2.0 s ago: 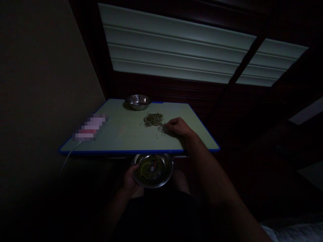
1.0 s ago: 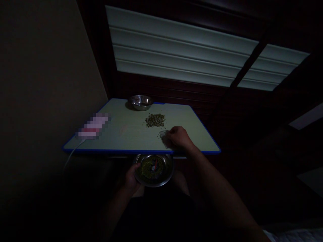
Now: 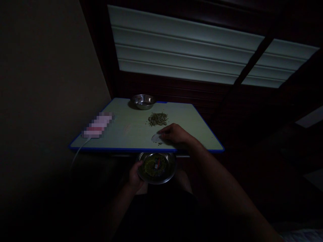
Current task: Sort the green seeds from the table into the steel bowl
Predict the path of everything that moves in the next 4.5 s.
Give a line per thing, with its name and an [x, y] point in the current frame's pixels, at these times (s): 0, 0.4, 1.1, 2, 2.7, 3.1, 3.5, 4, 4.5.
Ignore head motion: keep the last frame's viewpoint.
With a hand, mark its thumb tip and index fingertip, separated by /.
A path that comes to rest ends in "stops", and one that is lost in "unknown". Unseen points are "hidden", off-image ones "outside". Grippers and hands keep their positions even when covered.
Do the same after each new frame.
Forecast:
small clear plastic scraper: [156, 138] [154, 142] [153, 142] [150, 143] [174, 123] [173, 124] stops
right hand: [161, 137]/[158, 134] [161, 141]/[156, 138] [158, 142]/[154, 139] [154, 142]/[150, 140] [177, 121]/[178, 122] [175, 123]/[175, 125] stops

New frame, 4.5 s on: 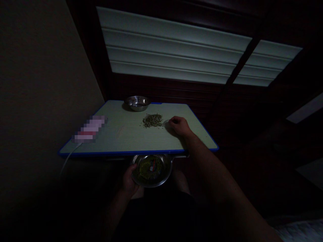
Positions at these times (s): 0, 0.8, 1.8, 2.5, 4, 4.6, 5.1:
small clear plastic scraper: [166, 124] [166, 124] [163, 129] [163, 125] [164, 130] [150, 142] [146, 146]
right hand: [169, 123]/[169, 124] [169, 123]/[169, 124] [166, 127]/[168, 128] [166, 124]/[166, 126] [168, 130]/[170, 131] [155, 142]/[157, 144] [152, 146]/[154, 147]

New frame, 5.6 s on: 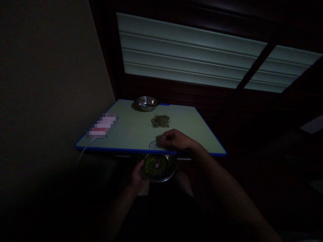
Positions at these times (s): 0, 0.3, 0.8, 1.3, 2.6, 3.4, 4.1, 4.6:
small clear plastic scraper: [154, 145] [172, 119] [173, 122] [166, 127] stops
right hand: [160, 145]/[164, 145] [176, 122]/[177, 122] [176, 124]/[175, 123] [171, 127]/[170, 128] [172, 129]/[173, 130] [171, 130]/[172, 130] stops

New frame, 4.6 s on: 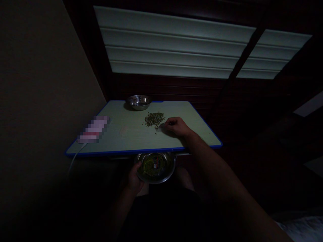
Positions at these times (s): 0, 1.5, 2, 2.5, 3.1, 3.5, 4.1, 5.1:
right hand: [165, 128]/[165, 128] [165, 126]/[166, 127] [166, 124]/[167, 126] [164, 128]/[167, 128] [170, 122]/[169, 123] stops

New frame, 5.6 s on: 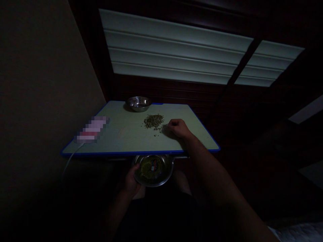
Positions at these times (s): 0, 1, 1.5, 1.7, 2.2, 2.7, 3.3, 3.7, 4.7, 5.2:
right hand: [168, 127]/[169, 128] [164, 130]/[165, 131] [169, 125]/[169, 127] [167, 127]/[167, 128] [169, 125]/[168, 126] [167, 125]/[167, 126] [168, 125]/[168, 127] [168, 125]/[168, 126] [167, 127]/[167, 128] [163, 130]/[165, 132]

